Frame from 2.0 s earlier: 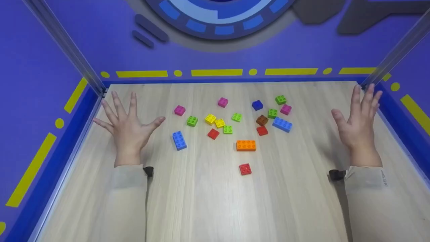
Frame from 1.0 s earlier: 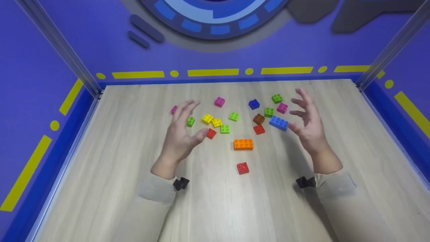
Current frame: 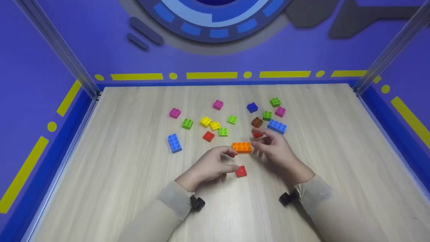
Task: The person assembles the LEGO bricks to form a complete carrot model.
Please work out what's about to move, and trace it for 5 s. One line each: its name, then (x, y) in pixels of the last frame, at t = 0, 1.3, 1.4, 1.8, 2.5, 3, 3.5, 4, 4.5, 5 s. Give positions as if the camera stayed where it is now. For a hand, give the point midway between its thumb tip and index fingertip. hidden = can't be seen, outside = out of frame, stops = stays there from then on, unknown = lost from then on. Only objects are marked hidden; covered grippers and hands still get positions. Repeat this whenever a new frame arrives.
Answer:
orange long brick: (241, 147) (243, 146) (243, 145) (245, 144) (244, 151) (243, 160) (240, 164) stops
left hand: (241, 163) (240, 170) (240, 170) (241, 169) (240, 167) (239, 166) (240, 169) stops
right hand: (254, 139) (252, 150) (252, 150) (254, 147) (252, 154) (251, 163) (248, 167) (247, 169) stops

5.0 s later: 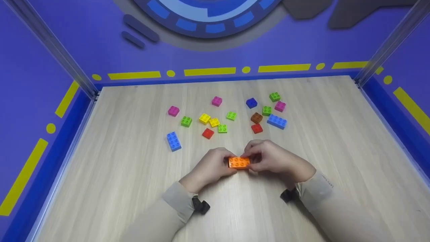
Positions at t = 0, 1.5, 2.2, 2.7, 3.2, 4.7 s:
light blue long brick: (173, 141) (173, 141) (173, 141) (173, 141) (173, 140) (192, 133)
left hand: (239, 169) (243, 168) (220, 145) (186, 132) (179, 141) (202, 135)

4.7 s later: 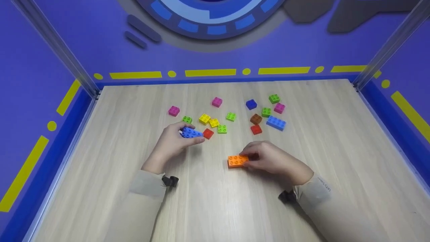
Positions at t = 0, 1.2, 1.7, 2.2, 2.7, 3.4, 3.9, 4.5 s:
light blue long brick: (192, 133) (219, 145) (226, 150) (228, 154) stops
left hand: (202, 135) (222, 149) (230, 153) (233, 158) stops

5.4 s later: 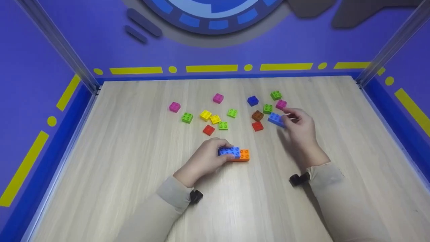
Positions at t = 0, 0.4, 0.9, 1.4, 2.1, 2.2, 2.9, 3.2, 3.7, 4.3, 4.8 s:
light blue long brick: (277, 120) (277, 120) (278, 120) (279, 117) (269, 122) (266, 125) (252, 141) (250, 144) (250, 148) (250, 151) (250, 152)
right hand: (284, 116) (288, 118) (284, 123) (284, 120) (275, 126) (271, 129) (256, 144) (255, 148) (254, 152) (253, 154) (249, 155)

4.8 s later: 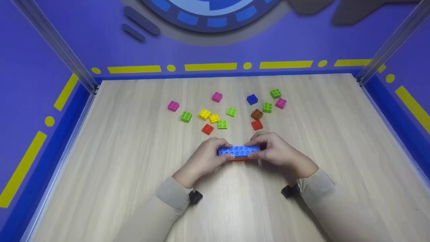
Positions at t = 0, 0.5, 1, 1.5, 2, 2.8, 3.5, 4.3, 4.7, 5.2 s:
green square brick: (185, 116) (185, 116) (185, 116) (185, 116) (186, 116) (186, 116) (195, 118) (216, 134) (222, 140) (222, 140)
left hand: (236, 154) (236, 154) (219, 136) (189, 120) (189, 117) (191, 118) (199, 121) (221, 138) (226, 144) (229, 144)

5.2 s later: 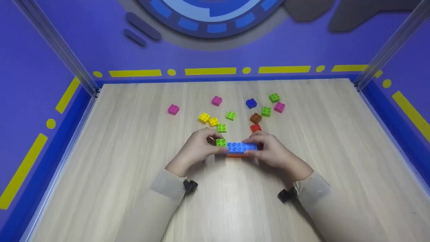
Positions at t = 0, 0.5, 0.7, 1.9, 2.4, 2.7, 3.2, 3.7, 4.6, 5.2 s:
pink square brick: (279, 108) (279, 108) (279, 108) (279, 108) (279, 106) (278, 106) (279, 110) (278, 113) (260, 135) (253, 142)
right hand: (245, 151) (245, 150) (245, 150) (283, 112) (285, 108) (283, 111) (282, 113) (281, 115) (262, 137) (256, 145)

